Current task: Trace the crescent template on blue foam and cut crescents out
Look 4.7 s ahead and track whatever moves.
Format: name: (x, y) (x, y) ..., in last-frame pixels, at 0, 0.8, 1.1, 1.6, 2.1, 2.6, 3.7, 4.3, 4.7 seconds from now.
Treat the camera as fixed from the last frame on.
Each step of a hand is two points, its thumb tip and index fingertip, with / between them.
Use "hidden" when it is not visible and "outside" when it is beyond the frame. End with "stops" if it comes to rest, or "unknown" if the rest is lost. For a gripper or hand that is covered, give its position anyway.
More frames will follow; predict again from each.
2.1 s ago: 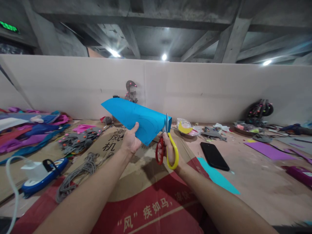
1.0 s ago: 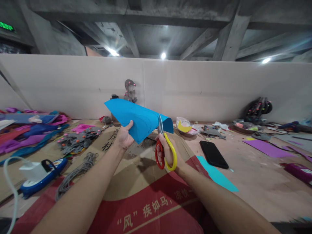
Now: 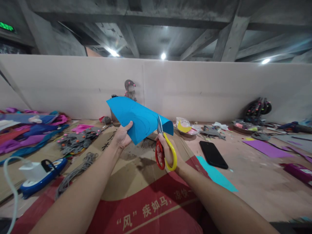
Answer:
blue foam sheet: (138, 118) (135, 119) (136, 120) (136, 123) (140, 123) (142, 124) (139, 129) (144, 129) (148, 127)
red and yellow scissors: (165, 147) (163, 148) (163, 149) (162, 150) (162, 150) (161, 152) (166, 155) (161, 154) (161, 154)
left hand: (132, 120)/(130, 113) (130, 122)/(128, 114) (128, 122)/(127, 115) (126, 121)/(124, 115) (128, 123)/(128, 117) (125, 124)/(125, 118) (130, 128)/(130, 121) stops
right hand: (159, 133)/(157, 141) (157, 134)/(155, 143) (156, 135)/(154, 144) (152, 136)/(153, 146) (153, 137)/(153, 147) (149, 141)/(152, 151) (156, 139)/(155, 155) (153, 140)/(150, 151) (150, 143)/(152, 151)

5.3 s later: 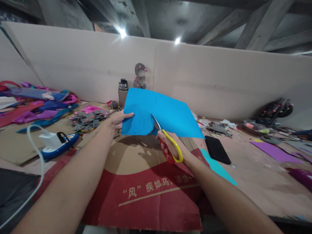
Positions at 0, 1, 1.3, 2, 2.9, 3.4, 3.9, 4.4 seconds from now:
blue foam sheet: (160, 114) (153, 117) (151, 116) (151, 117) (153, 117) (161, 116) (157, 116) (163, 119)
right hand: (158, 131)/(158, 139) (156, 134)/(159, 143) (156, 134)/(161, 144) (156, 135)/(160, 143) (153, 137)/(160, 145) stops

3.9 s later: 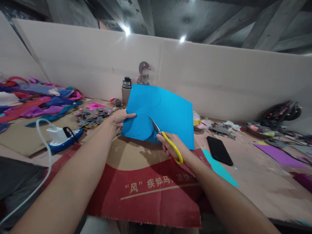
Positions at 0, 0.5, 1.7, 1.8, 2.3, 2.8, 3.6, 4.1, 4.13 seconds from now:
blue foam sheet: (159, 115) (166, 118) (176, 118) (177, 119) (183, 118) (181, 119) (218, 117) (214, 121) (214, 121)
red and yellow scissors: (167, 142) (167, 143) (167, 143) (168, 143) (168, 143) (171, 143) (180, 133) (177, 133) (177, 133)
left hand: (138, 115)/(140, 108) (138, 116)/(141, 110) (138, 119)/(141, 112) (138, 119)/(141, 112) (140, 119)/(144, 114) (140, 119)/(144, 114) (145, 99)/(155, 99) (157, 107)/(152, 97) (157, 107)/(152, 97)
right hand: (155, 135)/(162, 143) (155, 135)/(161, 143) (154, 138)/(163, 144) (155, 138)/(164, 145) (156, 137)/(162, 144) (156, 138)/(162, 144) (176, 117)/(172, 127) (172, 117)/(168, 127) (172, 118)/(168, 127)

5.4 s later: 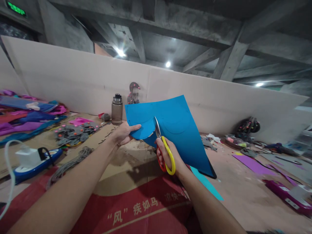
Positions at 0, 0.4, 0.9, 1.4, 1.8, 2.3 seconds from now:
red and yellow scissors: (164, 150) (165, 150) (167, 149) (169, 148) (170, 147) (172, 145)
left hand: (144, 125)/(140, 112) (146, 126)/(142, 113) (150, 129)/(147, 115) (153, 132)/(152, 120) (155, 135)/(154, 121) (156, 137)/(156, 125)
right hand: (157, 137)/(157, 145) (158, 137)/(157, 145) (161, 136)/(161, 145) (164, 134)/(165, 144) (167, 133)/(166, 144) (169, 132)/(168, 142)

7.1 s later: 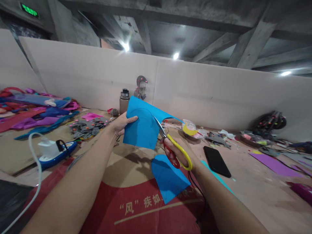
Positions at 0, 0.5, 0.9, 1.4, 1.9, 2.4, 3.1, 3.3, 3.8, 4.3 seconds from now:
blue foam sheet: (146, 121) (149, 122) (149, 121) (148, 123) (148, 122) (146, 122) (142, 128) (143, 130) (150, 116) (150, 126)
left hand: (141, 117)/(139, 111) (143, 119)/(143, 112) (142, 118)/(141, 112) (139, 116)/(140, 111) (140, 117)/(140, 109) (139, 120)/(139, 112) (134, 112)/(140, 115) (137, 116)/(141, 114) (136, 122)/(139, 114) (141, 123)/(144, 116)
right hand: (164, 137)/(168, 149) (163, 135)/(168, 149) (162, 137)/(168, 148) (162, 139)/(166, 149) (160, 139)/(164, 148) (161, 140)/(165, 148) (159, 143)/(165, 150) (160, 143)/(167, 151) (159, 144)/(165, 151) (161, 141)/(168, 151)

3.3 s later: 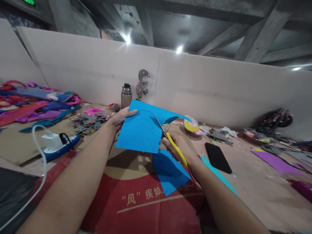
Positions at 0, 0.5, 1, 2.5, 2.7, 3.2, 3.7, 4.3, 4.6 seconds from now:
blue foam sheet: (145, 125) (152, 111) (152, 121) (152, 122) (154, 121) (152, 120) (154, 119) (150, 120) (149, 117)
left hand: (139, 110)/(142, 108) (138, 116)/(141, 109) (143, 118)/(146, 111) (142, 120)/(147, 112) (143, 119)/(148, 111) (146, 116)/(147, 108) (148, 115)/(147, 108) (146, 115)/(145, 107) (145, 117)/(145, 108)

